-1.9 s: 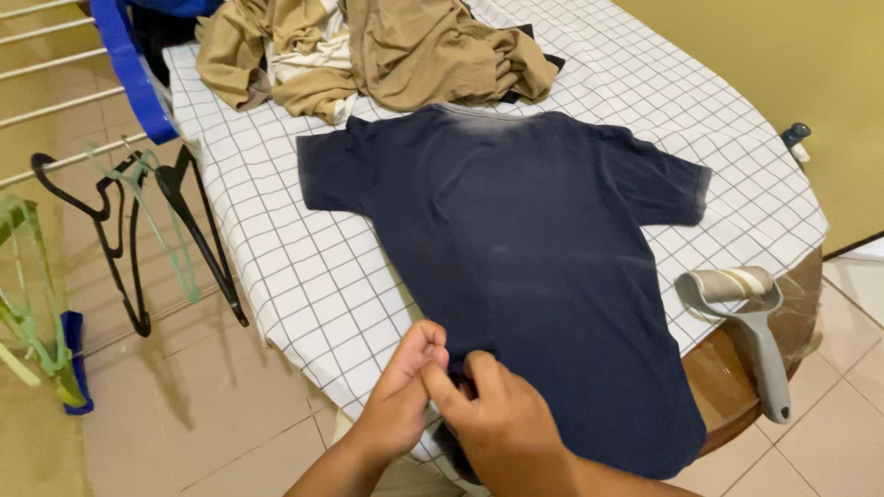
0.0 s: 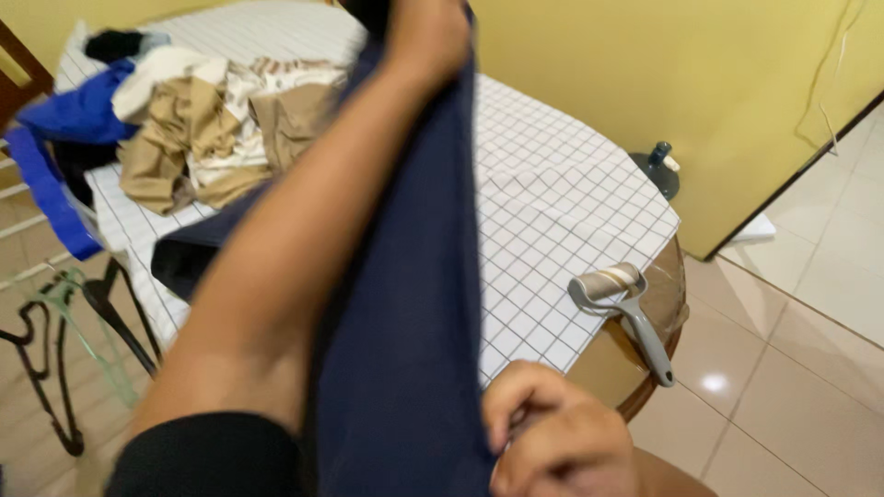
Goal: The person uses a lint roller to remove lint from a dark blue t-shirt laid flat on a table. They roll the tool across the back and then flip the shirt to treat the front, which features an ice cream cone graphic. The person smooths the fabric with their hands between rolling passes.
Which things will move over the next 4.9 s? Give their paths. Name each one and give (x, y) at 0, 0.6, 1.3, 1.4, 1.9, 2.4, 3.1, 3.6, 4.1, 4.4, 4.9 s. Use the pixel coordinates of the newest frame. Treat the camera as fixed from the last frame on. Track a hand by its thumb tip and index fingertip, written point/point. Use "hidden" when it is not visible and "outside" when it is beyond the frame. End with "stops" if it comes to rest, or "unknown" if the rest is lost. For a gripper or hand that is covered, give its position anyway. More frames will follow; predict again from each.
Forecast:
dark blue t-shirt with ice cream graphic: (401, 290) (383, 346) (387, 339) (385, 335) (363, 303) (398, 323) (389, 319) (395, 321) (397, 318) (397, 315) (394, 312)
left hand: (453, 6)/outside (355, 222)/(363, 201) (250, 202)/(245, 201) (222, 192)/(217, 191) (128, 141)/(123, 144) (283, 174)/(273, 175) (213, 201)/(211, 203) (276, 192)/(277, 179) (339, 205)/(335, 193) (334, 192)/(332, 167) (345, 214)/(321, 188)
right hand: (503, 484)/(504, 484) (513, 287)/(509, 266) (463, 205)/(466, 196) (477, 198)/(476, 190) (561, 123)/(567, 126) (447, 185)/(459, 179) (532, 159)/(538, 157) (471, 166)/(470, 155) (433, 193)/(430, 182) (430, 186)/(421, 160) (421, 202)/(432, 170)

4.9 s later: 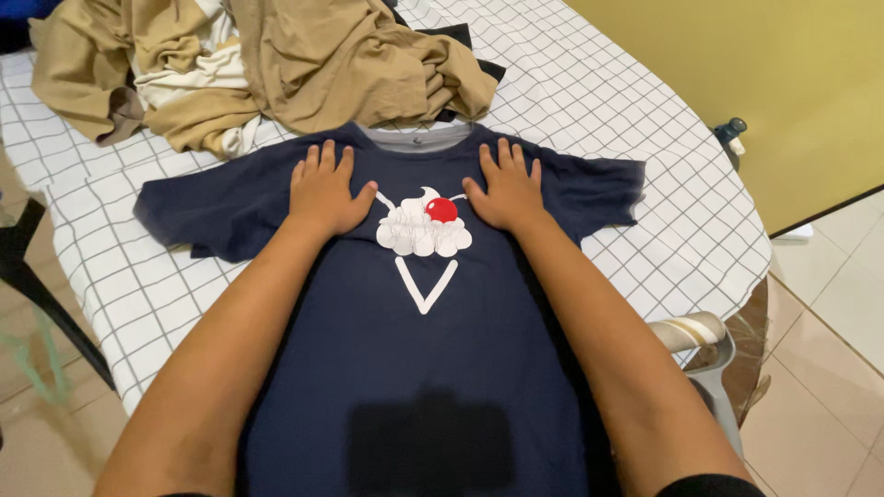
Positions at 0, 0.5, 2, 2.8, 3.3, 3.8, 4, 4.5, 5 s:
dark blue t-shirt with ice cream graphic: (418, 324) (418, 324) (430, 342) (434, 349) stops
gray lint roller: (704, 370) (704, 370) (704, 370) (704, 370) (702, 375) (595, 274) (523, 238) (501, 172) (513, 199)
left hand: (372, 183)/(346, 144) (358, 406)/(333, 328) outside (339, 329)/(321, 272) (370, 304)/(348, 263) (451, 222)/(440, 180) (448, 221)/(433, 183) (440, 222)/(423, 182) (443, 222)/(426, 181)
right hand: (467, 181)/(487, 141) (479, 402)/(485, 318) outside/(525, 429) (482, 344)/(488, 288) (684, 399)/(737, 360) (612, 314)/(619, 304) (538, 257)/(541, 241) (501, 200)/(509, 189) (525, 207)/(533, 213)

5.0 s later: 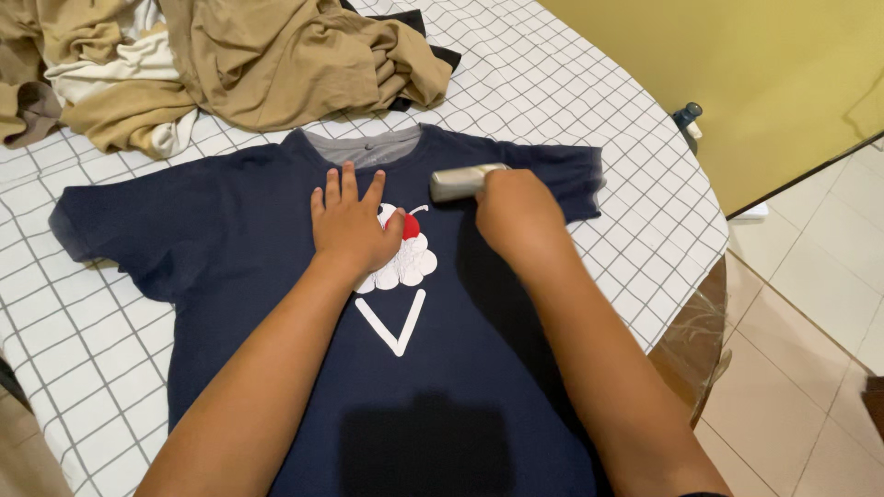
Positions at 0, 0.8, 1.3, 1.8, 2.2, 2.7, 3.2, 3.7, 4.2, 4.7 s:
gray lint roller: (470, 186) (474, 202) (464, 148) (460, 196) (455, 158) (450, 212) (448, 194) (454, 196) (468, 246) (461, 171)
right hand: (481, 194)/(490, 200) (506, 213)/(502, 198) (466, 186)/(472, 152) (485, 206)/(484, 199) (465, 198)/(470, 156) (486, 222)/(472, 206) (473, 212)/(470, 185) (480, 229)/(476, 207) (508, 260)/(497, 239) (481, 220)/(476, 175)

